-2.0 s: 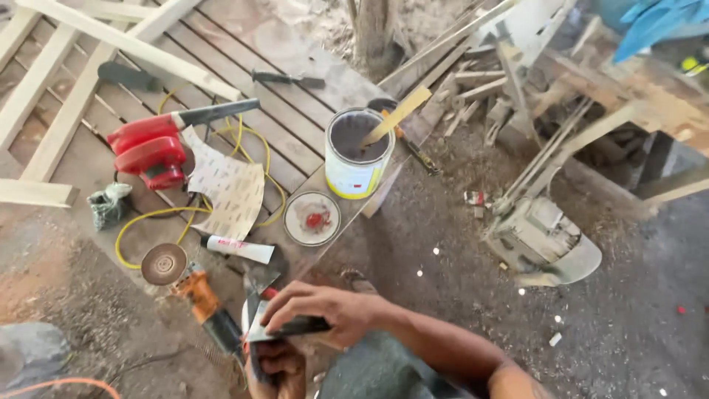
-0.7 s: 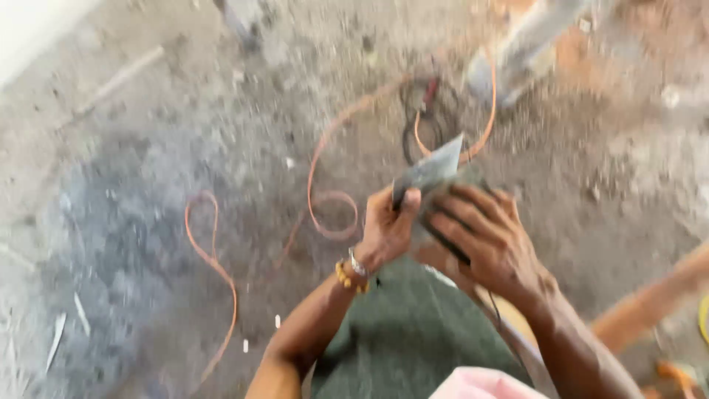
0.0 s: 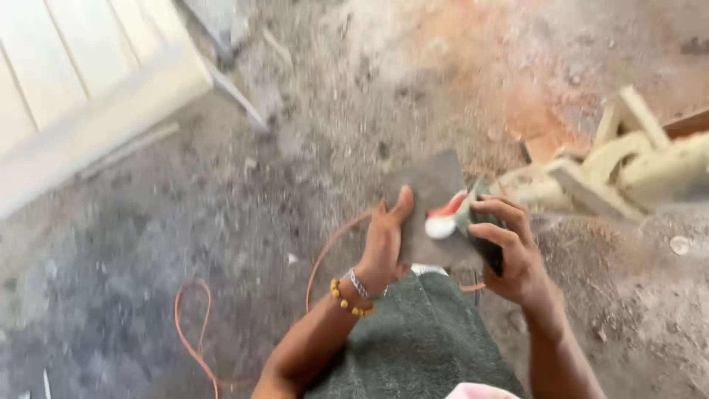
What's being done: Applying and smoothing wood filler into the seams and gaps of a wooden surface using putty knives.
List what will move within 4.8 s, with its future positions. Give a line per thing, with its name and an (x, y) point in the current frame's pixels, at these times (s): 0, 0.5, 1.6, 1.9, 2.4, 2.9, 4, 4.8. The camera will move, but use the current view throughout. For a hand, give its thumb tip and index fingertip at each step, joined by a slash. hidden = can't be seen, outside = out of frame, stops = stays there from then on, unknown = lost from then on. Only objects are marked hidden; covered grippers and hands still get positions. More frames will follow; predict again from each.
wide metal putty scraper: (429, 208) outside outside outside outside outside outside outside
putty scraper with black grip: (481, 225) outside outside outside outside outside outside outside
left hand: (399, 176)/(422, 178) outside outside outside outside outside outside outside
right hand: (470, 234)/(476, 217) (521, 28)/outside outside outside outside outside outside outside

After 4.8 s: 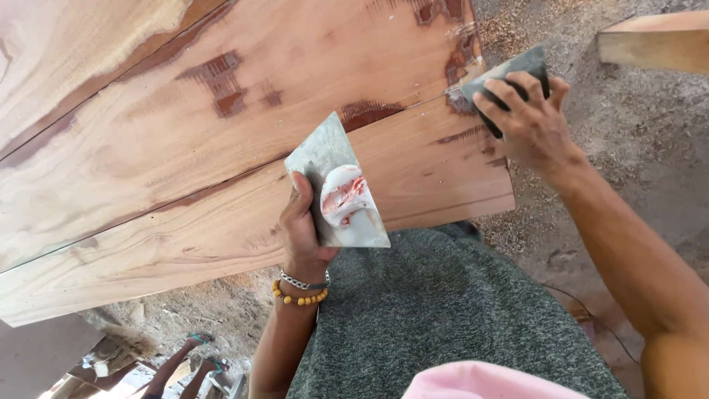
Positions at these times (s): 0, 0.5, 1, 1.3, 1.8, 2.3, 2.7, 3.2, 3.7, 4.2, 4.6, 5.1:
wide metal putty scraper: (337, 186) (318, 181) (328, 196) (321, 186) (326, 179) (326, 180) (348, 174) (357, 176) (330, 261) (298, 239) (313, 213) (320, 209)
putty scraper with black grip: (504, 86) (463, 117) (531, 71) (518, 100) (497, 103) (499, 98) (473, 120) (400, 207) (388, 296) (517, 110) (519, 92) (530, 79)
left hand: (291, 177)/(326, 157) (275, 181)/(310, 160) (282, 183)/(315, 162) (277, 182)/(309, 160) (282, 175)/(316, 153) (282, 174)/(316, 154) (306, 163)/(338, 148) (334, 206)/(358, 180) (271, 252)/(312, 224) (254, 233)/(286, 210) (270, 208)/(301, 189) (278, 202)/(311, 186)
right hand: (484, 132)/(474, 106) (450, 152)/(446, 130) (503, 104)/(506, 73) (500, 137)/(497, 106) (485, 139)/(482, 106) (489, 134)/(487, 98) (481, 137)/(474, 103) (408, 246)/(375, 225) (383, 301)/(365, 312) (503, 135)/(509, 99) (506, 129)/(504, 91) (505, 121)/(499, 87)

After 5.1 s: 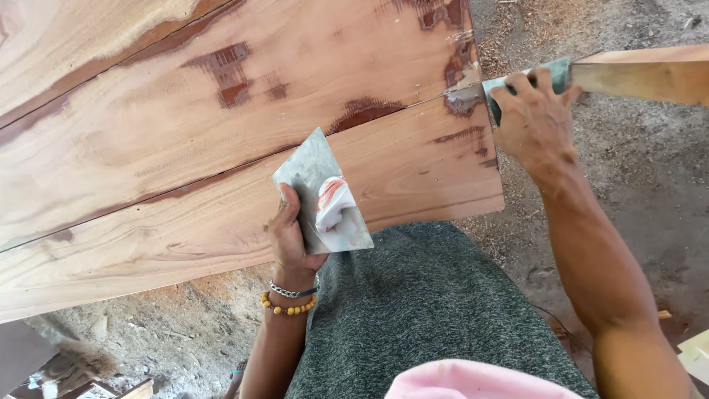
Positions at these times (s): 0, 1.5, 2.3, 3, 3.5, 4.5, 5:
wide metal putty scraper: (322, 195) (343, 173) (356, 168) (343, 163) (321, 169) (334, 170) (324, 160)
putty scraper with black grip: (521, 86) (518, 86) (500, 91) (517, 60) (532, 77) (523, 79) (383, 197)
left hand: (282, 186)/(315, 173) (305, 162)/(338, 148) (317, 154)/(348, 144) (303, 154)/(337, 140) (282, 164)/(315, 147) (296, 159)/(328, 144) unknown
right hand: (497, 125)/(493, 93) (504, 114)/(494, 99) (515, 99)/(502, 86) (500, 85)/(490, 71) (513, 74)/(508, 65) (524, 89)/(506, 73) (431, 184)/(431, 182)

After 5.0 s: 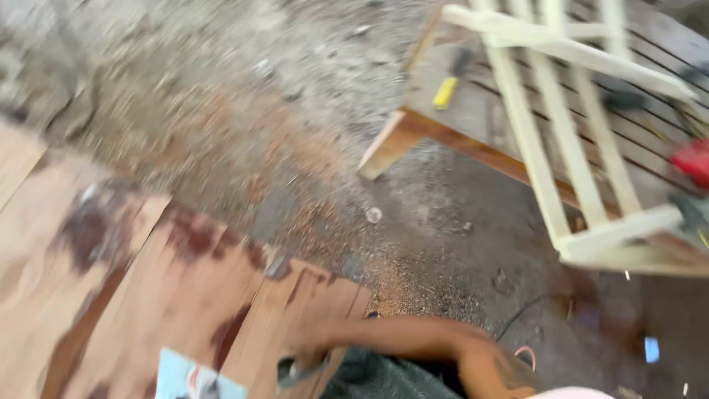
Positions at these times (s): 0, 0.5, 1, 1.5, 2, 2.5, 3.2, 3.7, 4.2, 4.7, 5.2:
wide metal putty scraper: (216, 397) outside outside outside outside outside outside outside outside outside outside
putty scraper with black grip: (299, 369) (378, 190) outside outside outside outside outside outside outside outside outside
right hand: (320, 324)/(321, 323) (363, 234)/(368, 229) (309, 394)/(297, 387) outside outside outside outside outside outside outside outside

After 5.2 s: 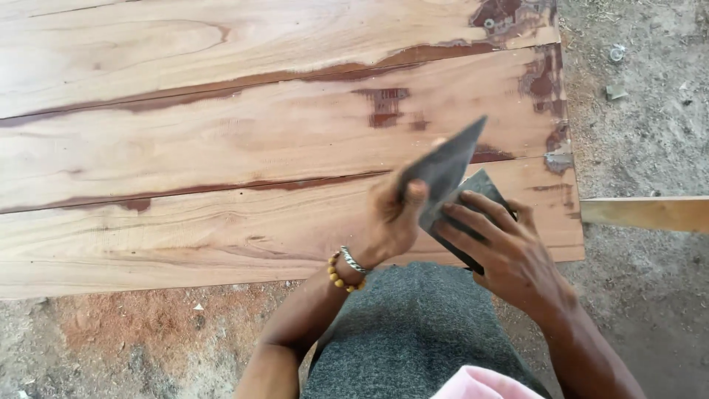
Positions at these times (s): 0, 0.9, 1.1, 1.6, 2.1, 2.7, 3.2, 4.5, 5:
wide metal putty scraper: (441, 171) (435, 166) (444, 184) (449, 164) (438, 178) (447, 183) (432, 159) (397, 179) (319, 151)
putty scraper with black grip: (470, 217) (496, 219) (510, 187) (474, 212) (536, 178) (510, 187) (474, 213) (477, 159) (440, 180)
left hand: (405, 180)/(417, 164) (406, 155)/(428, 150) (405, 161)/(431, 156) (412, 177)/(423, 160) (408, 155)/(434, 153) (413, 162)/(440, 157) (397, 161)/(408, 142) (361, 155)/(404, 153) (285, 171)/(305, 155)
right hand: (456, 251)/(440, 227) (476, 239)/(477, 222) (506, 204)/(500, 184) (460, 250)/(440, 223) (513, 204)/(515, 185) (511, 201)/(508, 184) (467, 245)/(450, 215) (480, 175)/(470, 146) (376, 170)/(346, 177)

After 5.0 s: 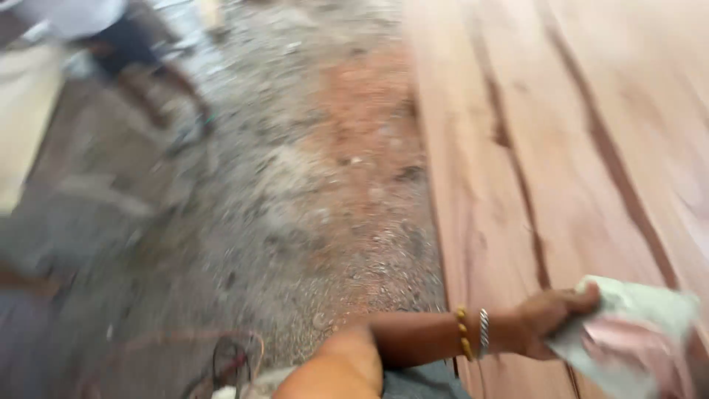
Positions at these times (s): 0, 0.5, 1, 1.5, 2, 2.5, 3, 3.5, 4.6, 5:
wide metal putty scraper: (629, 336) (593, 295) (584, 279) outside outside outside outside outside outside outside
left hand: (595, 296)/(617, 317) (565, 300)/(568, 304) (564, 288)/(561, 302) (643, 389)/outside outside outside outside outside outside outside

